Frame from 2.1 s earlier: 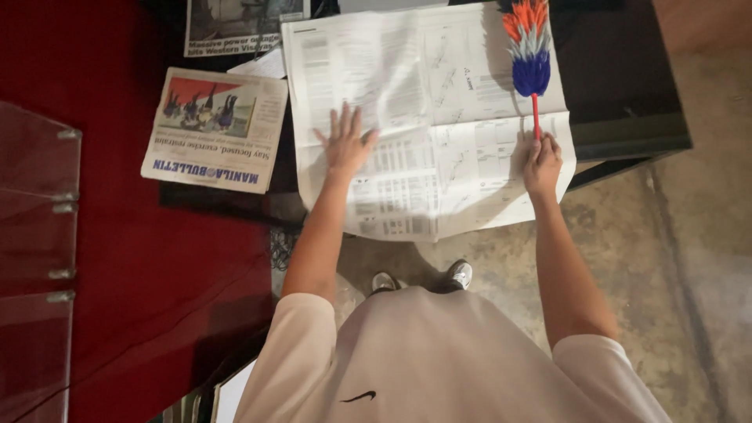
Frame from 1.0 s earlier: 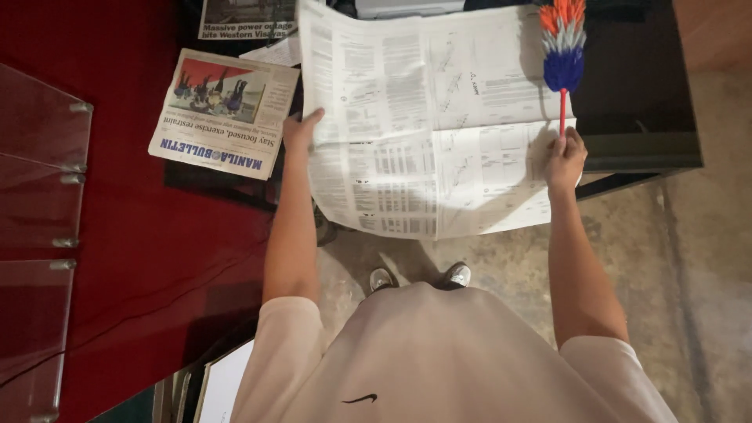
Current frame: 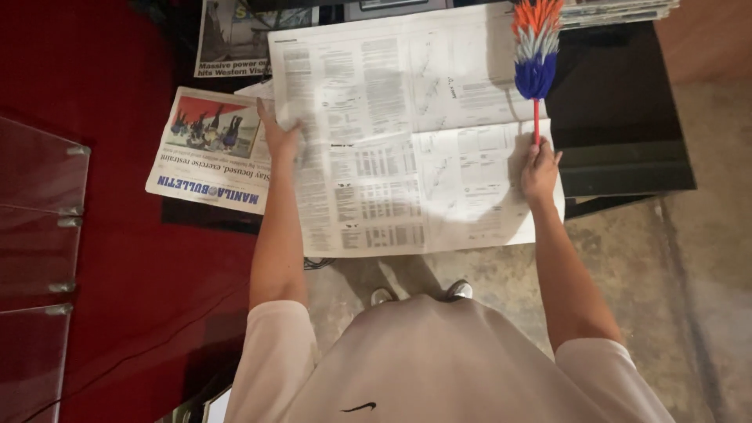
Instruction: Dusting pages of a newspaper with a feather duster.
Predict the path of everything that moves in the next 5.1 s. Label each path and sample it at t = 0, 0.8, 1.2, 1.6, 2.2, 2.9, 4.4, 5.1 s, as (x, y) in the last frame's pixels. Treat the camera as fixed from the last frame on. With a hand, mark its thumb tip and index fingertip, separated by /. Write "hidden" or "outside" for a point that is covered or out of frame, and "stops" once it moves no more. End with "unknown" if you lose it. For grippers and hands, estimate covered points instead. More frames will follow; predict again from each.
multicolored feather duster: (536, 74) (435, 94) (348, 120) (315, 132) (276, 192) (431, 115) (573, 143) (583, 110)
open broadsheet newspaper: (412, 132) (416, 130) (416, 130) (416, 130) (416, 130) (416, 130) (416, 130) (414, 149)
left hand: (302, 121)/(257, 96) (398, 154)/(401, 152) (372, 164)/(381, 171) (324, 168)/(331, 186) (302, 227)/(317, 239) (428, 164)/(427, 147) (474, 255)/(494, 231) (458, 233)/(451, 225)
right hand: (536, 143)/(536, 137) (454, 168)/(446, 177) (460, 165)/(455, 170) (487, 159)/(484, 167) (487, 158)/(490, 166) (454, 174)/(448, 182) (563, 196)/(550, 205) (568, 164)/(555, 176)

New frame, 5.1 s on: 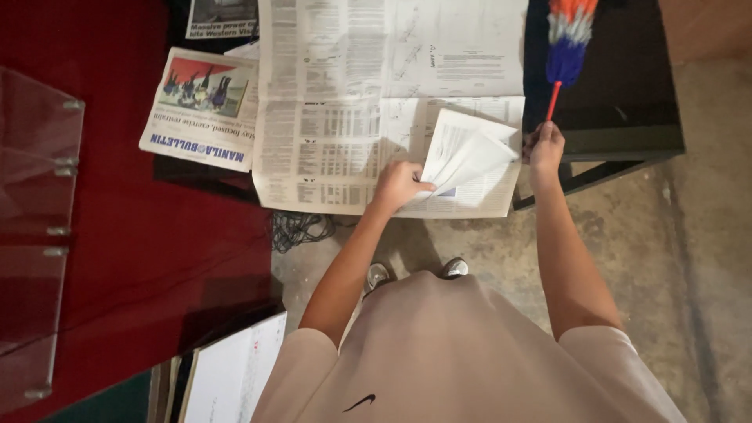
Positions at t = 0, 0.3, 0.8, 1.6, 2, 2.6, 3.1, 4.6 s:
multicolored feather duster: (565, 59) (559, 39) (507, 53) (483, 64) (485, 67) (486, 61) (485, 60) (338, 101)
open broadsheet newspaper: (388, 99) (381, 103) (381, 100) (380, 98) (385, 99) (381, 100) (386, 103) (370, 108)
left hand: (431, 188)/(425, 180) (399, 161)/(397, 159) (296, 189)/(288, 192) (250, 141)/(261, 147) (262, 94)/(268, 102) (248, 99)/(249, 99) (257, 108)/(241, 95) (344, 149)/(350, 151)
right hand: (548, 118)/(535, 131) (541, 105)/(528, 116) (501, 112)/(489, 123) (481, 121)/(483, 119) (481, 125)/(483, 124) (484, 123)/(488, 122) (483, 121)/(486, 122) (490, 62)/(495, 49)

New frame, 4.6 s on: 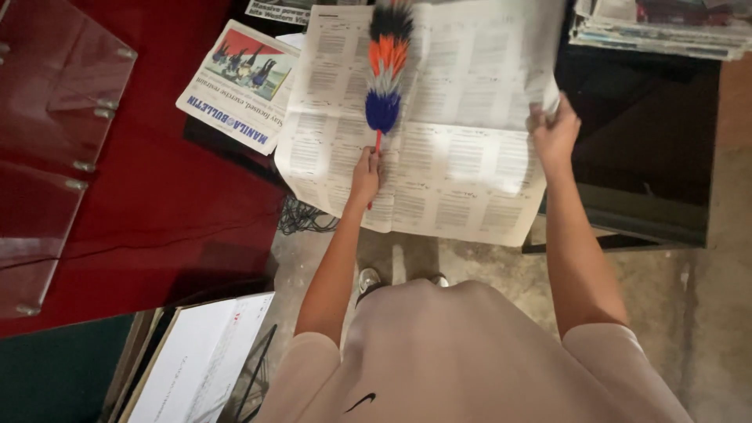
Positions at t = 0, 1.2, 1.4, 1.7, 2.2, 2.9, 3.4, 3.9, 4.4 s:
multicolored feather duster: (383, 107) (356, 100) (350, 118) (297, 148) (288, 136) (437, 92) (543, 135) (492, 149) (500, 201)
open broadsheet newspaper: (411, 121) (448, 120) (447, 120) (444, 119) (443, 117) (434, 107) stops
left hand: (377, 153)/(381, 156) (332, 152)/(336, 129) (324, 161)/(333, 158) (305, 192)/(308, 194) (301, 183)/(303, 184) (399, 149)/(401, 129) (389, 165)/(384, 133) (393, 162)/(388, 132) (402, 157)/(394, 126)
right hand: (538, 106)/(545, 95) (575, 136)/(596, 143) (575, 136)/(597, 142) (573, 133)/(596, 137) (571, 129)/(616, 112) (439, 163)/(432, 169) (512, 187)/(508, 197) (495, 221)/(494, 228) (503, 268)/(504, 275)

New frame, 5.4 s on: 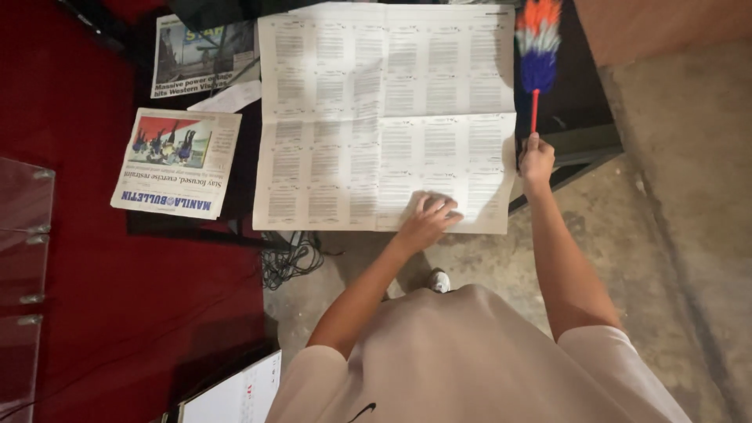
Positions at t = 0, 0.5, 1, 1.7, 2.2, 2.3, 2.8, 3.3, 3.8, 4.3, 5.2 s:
multicolored feather duster: (538, 71) (529, 63) (556, 48) (505, 67) (449, 86) (445, 94) (431, 84) (366, 102) (322, 104) (313, 123) (299, 162)
open broadsheet newspaper: (381, 118) (373, 120) (384, 127) (397, 119) (410, 113) (420, 115) (427, 114) stops
left hand: (451, 237)/(463, 217) (442, 208)/(431, 206) (378, 164)/(375, 164) (291, 229)/(294, 230) (337, 173)/(326, 146) (343, 184)/(332, 151) (366, 170)/(363, 150) (385, 151)/(388, 156) (327, 154)/(325, 164) (319, 175)/(323, 186) (302, 213)/(304, 215)
right hand: (537, 130)/(523, 149) (531, 126)/(521, 142) (533, 120)/(520, 137) (494, 131)/(483, 146) (477, 145)/(477, 137) (484, 147)/(484, 139) (445, 149)/(449, 141) (440, 146)/(442, 138) (468, 133)/(472, 130) (466, 137)/(470, 132) (455, 131)/(458, 127)

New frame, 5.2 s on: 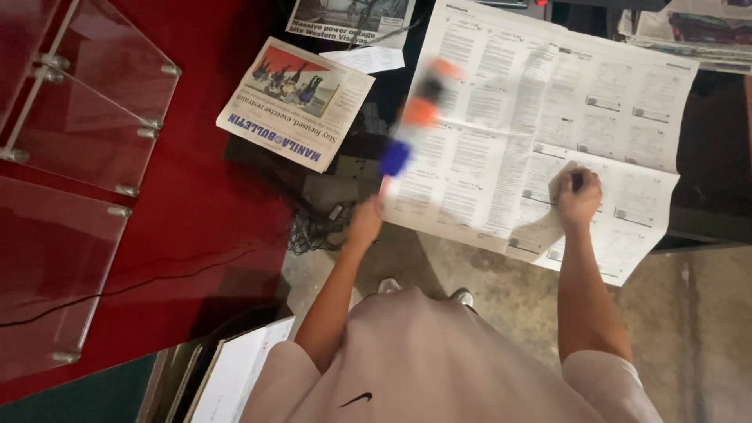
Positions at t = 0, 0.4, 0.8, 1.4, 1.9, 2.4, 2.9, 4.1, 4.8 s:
multicolored feather duster: (398, 153) (426, 132) (535, 154) (582, 172) (541, 128) (573, 123) (551, 129) (643, 191) (624, 165)
open broadsheet newspaper: (535, 140) (535, 140) (535, 140) (522, 147) (483, 143) (444, 120) (440, 124) (449, 139) (467, 157)
left hand: (384, 202)/(383, 204) (415, 183)/(418, 188) (475, 206)/(471, 196) (421, 122)/(397, 121) (370, 108)/(364, 103) (333, 120)/(327, 118) (328, 124)/(314, 108) (525, 261)/(541, 229) (541, 249)/(524, 247)
right hand: (568, 176)/(573, 173) (502, 182)/(498, 181) (504, 190)/(495, 193) (574, 207)/(564, 209) (537, 183)/(546, 163) (558, 177)/(560, 159) (557, 191)/(558, 166) (623, 245)/(632, 227) (615, 218)/(614, 198)

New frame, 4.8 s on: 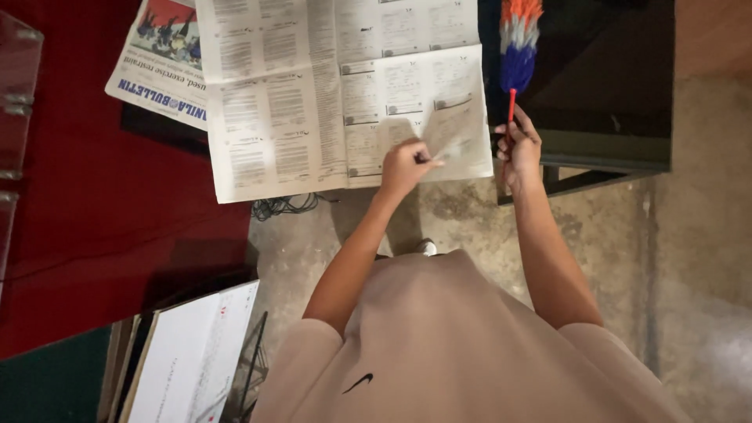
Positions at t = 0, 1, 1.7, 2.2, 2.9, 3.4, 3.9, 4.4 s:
multicolored feather duster: (517, 66) (469, 59) (368, 72) (303, 63) (244, 92) (213, 118) (374, 57) (475, 80)
open broadsheet newspaper: (341, 67) (299, 68) (318, 70) stops
left hand: (443, 163)/(427, 164) (226, 181)/(227, 187) (339, 142)/(346, 137) (269, 123)/(266, 110) (266, 165)/(260, 158) (255, 183)/(255, 179) (349, 156)/(351, 149) (319, 143)/(308, 108)
right hand: (513, 123)/(513, 103) (459, 103)/(449, 108) (347, 127)/(351, 122) (397, 133)/(410, 106) (415, 126)/(432, 95) (415, 131)/(427, 103) (365, 124)/(362, 130) (453, 148)/(458, 132)

